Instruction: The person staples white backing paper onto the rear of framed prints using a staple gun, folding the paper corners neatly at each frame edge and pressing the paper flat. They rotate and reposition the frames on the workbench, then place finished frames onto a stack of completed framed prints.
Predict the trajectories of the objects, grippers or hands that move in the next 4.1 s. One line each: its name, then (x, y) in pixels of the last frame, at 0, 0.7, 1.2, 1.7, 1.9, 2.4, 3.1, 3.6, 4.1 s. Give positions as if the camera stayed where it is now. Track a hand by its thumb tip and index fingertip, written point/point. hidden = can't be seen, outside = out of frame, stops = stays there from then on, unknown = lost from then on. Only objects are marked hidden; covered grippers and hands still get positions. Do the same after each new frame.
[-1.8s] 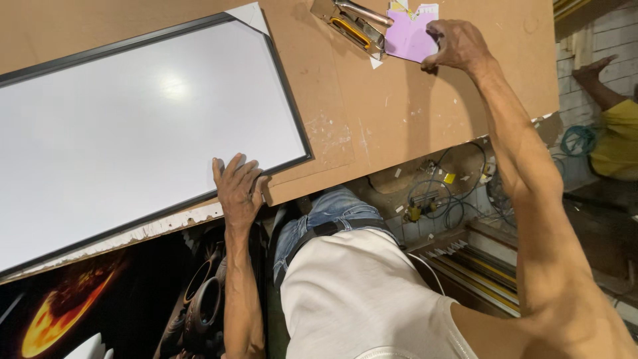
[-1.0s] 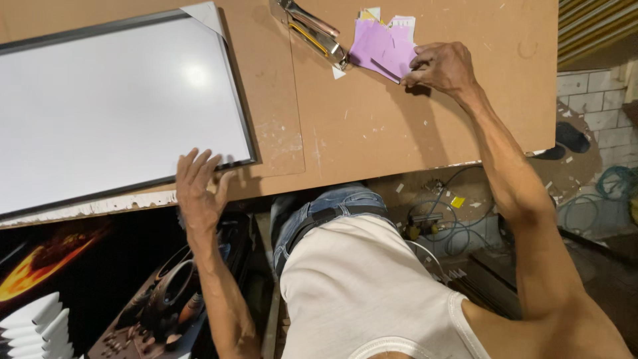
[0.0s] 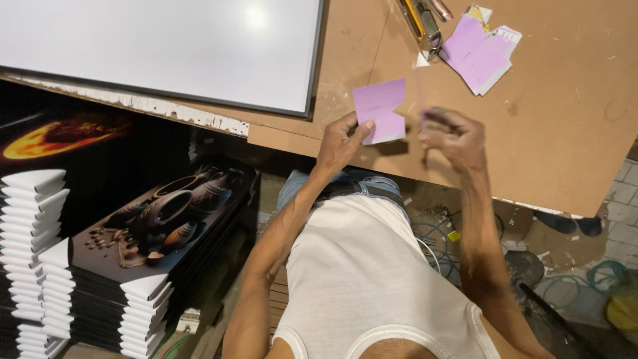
notched purple and white corner paper: (380, 112) (343, 142) (322, 122) (321, 122) (320, 123) (322, 123) (321, 125) (323, 120) (327, 123)
notched purple and white corner paper: (422, 105) (425, 86) stops
left hand: (371, 124)/(374, 118) (328, 170)/(328, 159) (304, 144)/(301, 128) (301, 141)/(298, 128) (302, 140)/(300, 128) (302, 139)/(301, 128) (308, 138)/(306, 129) (313, 126)/(314, 125) (317, 129)/(315, 122)
right hand: (423, 134)/(428, 111) (362, 136)/(362, 134) (336, 110)/(341, 110) (332, 112)/(336, 108) (333, 112)/(337, 109) (332, 109)/(336, 105) (330, 103)/(328, 102) (326, 109)/(339, 109) (333, 130)/(337, 119)

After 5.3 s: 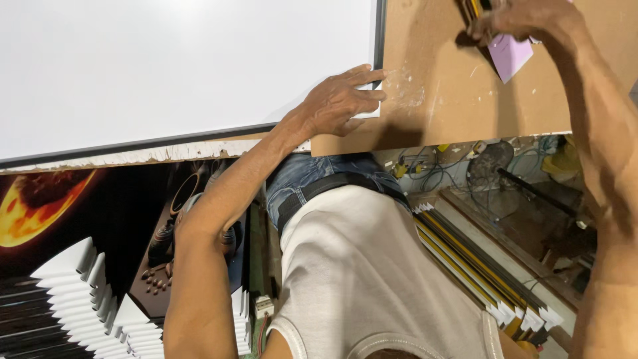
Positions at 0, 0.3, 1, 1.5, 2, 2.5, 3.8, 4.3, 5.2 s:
black-framed print with white back: (184, 70) (184, 70) (184, 70) (184, 70) (166, 39) outside (204, 174) (187, 199) (182, 210)
metal and yellow staple gun: (478, 18) (417, 134) (400, 129) (445, 89) (435, 92) stops
notched purple and white corner paper: (369, 103) (375, 109) (373, 112) (373, 102) (380, 88) hidden (238, 206) (226, 258) hidden
left hand: (355, 119)/(368, 113) (362, 116)/(378, 112) (371, 121)/(384, 95) (356, 106)/(374, 85) (337, 103)/(335, 98) (121, 159)/(124, 113) unknown
right hand: (469, 56)/outside (433, 169)/(428, 135) (399, 149)/(407, 139) (436, 94)/(454, 85) (375, 17)/(373, 10) outside (187, 218)/(164, 212) (181, 275)/(167, 268) (306, 99)/(280, 70)

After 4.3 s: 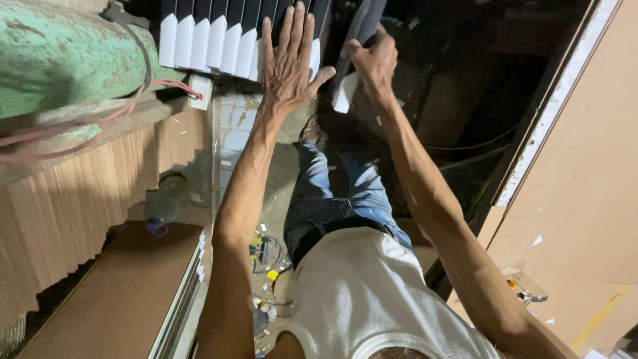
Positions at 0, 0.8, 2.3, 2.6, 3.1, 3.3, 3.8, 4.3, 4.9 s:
black-framed print with white back: (357, 48) (359, 29) stops
black-framed dark print with white back: hidden hidden hidden outside outside outside outside outside (586, 99)
notched purple and white corner paper: (513, 330) (513, 330) (513, 330) (513, 330) (513, 330) (513, 330) (513, 330) (513, 330) (456, 318)
left hand: (334, 69)/(308, 13) (385, 68)/(379, 26) (594, 19)/(597, 15) (598, 6)/outside outside outside outside unknown
right hand: (348, 35)/(355, 18) (519, 220)/(520, 198) unknown

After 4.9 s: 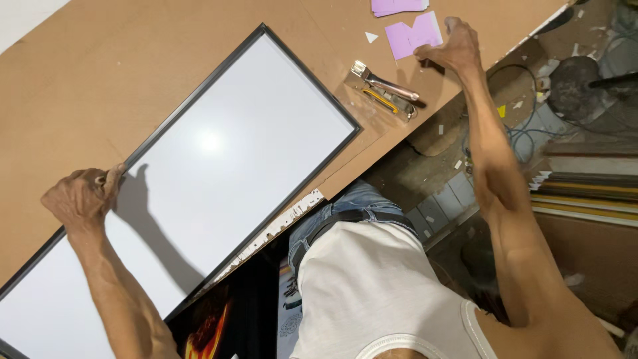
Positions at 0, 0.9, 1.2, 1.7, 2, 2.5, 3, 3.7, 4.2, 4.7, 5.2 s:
black-framed dark print with white back: (179, 204) (170, 187) stops
metal and yellow staple gun: (385, 92) (385, 92) (385, 92) (385, 92) (385, 92) (385, 92) (385, 92) (369, 67) (287, 11) (289, 12) (290, 15)
notched purple and white corner paper: (413, 37) (292, 23) (271, 19) (281, 50) (282, 50) (275, 56) (274, 46) (272, 40) stops
left hand: (119, 171)/(99, 185) (258, 27)/(256, 19) (247, 11)/(241, 17) (260, 55)/(258, 56) (265, 58)/(265, 57) (273, 73)/(271, 51) (306, 64)/(276, 47) (292, 52)/(275, 46) (294, 53)/(278, 47) (296, 53)/(283, 47) (294, 51)/(278, 44)
right hand: (412, 54)/(443, 24) (307, 22)/outside (290, 16)/outside (295, 58)/(294, 49) (294, 58)/(293, 52) (287, 67)/(281, 54) (291, 53)/(302, 54) (398, 84)/(391, 76) outside outside (318, 7)/outside

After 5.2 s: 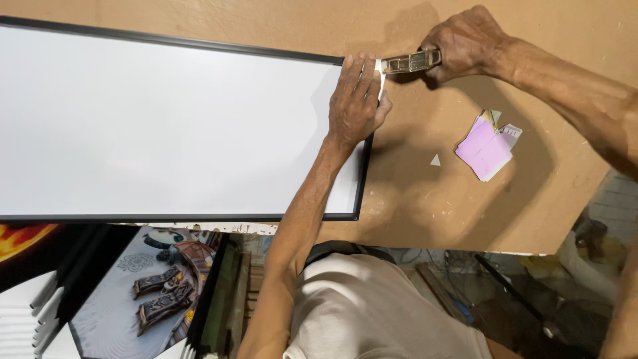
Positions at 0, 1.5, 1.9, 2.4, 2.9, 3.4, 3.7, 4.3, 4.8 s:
black-framed dark print with white back: (174, 128) (174, 128) (174, 128) (174, 128) (278, 201) (299, 235) stops
metal and yellow staple gun: (413, 63) (475, 74) (475, 74) hidden hidden hidden hidden hidden hidden
notched purple and white corner paper: (380, 72) (375, 100) (375, 100) hidden hidden hidden hidden hidden hidden
notched purple and white corner paper: hidden (483, 120) (485, 128) (398, 214) (381, 215) (361, 210) (339, 192) (335, 190) (343, 195)
left hand: (382, 91)/(377, 71) (107, 150)/(59, 154) (230, 216)/(216, 208) (381, 231)/(387, 215) (299, 193)/(295, 188) (336, 244)/(342, 230) (320, 218)/(321, 207) (316, 204)/(316, 197) (323, 209)/(324, 201)
right hand: (436, 79)/(438, 62) (467, 151)/(501, 121) (480, 150)/(511, 128) (394, 228)/(400, 190) (402, 209)/(398, 199) (380, 201)/(377, 191) (359, 191)/(360, 184) (352, 183)/(350, 171) (357, 194)/(349, 169)

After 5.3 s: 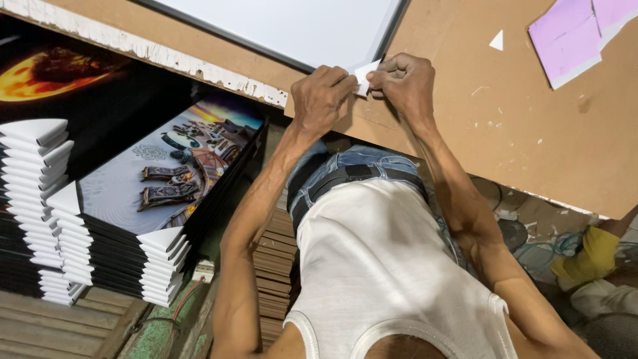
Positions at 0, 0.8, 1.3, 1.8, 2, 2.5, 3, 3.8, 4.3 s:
black-framed dark print with white back: (294, 28) (294, 28) (294, 28) (294, 28) (294, 28) (294, 28) (294, 28) outside outside
metal and yellow staple gun: hidden hidden hidden (488, 41) (404, 131) (384, 141) (394, 136) (413, 127) (429, 119)
notched purple and white corner paper: (365, 77) (361, 95) (363, 105) (362, 109) (361, 110) (364, 112) (369, 110) (379, 82) (368, 112)
left hand: (354, 87)/(353, 83) (342, 107)/(366, 84) (344, 115)/(351, 110) (343, 121)/(353, 113) (349, 124)/(358, 114) (349, 120)/(359, 114) (354, 119)/(372, 111) (209, 32)/(197, 28) (209, 35)/(208, 40)
right hand: (372, 73)/(376, 71) (362, 101)/(382, 73) (487, 53)/(502, 34) (504, 84)/(507, 58) (419, 175)/(415, 146) (390, 174)/(393, 154) (395, 164)/(409, 158) outside outside

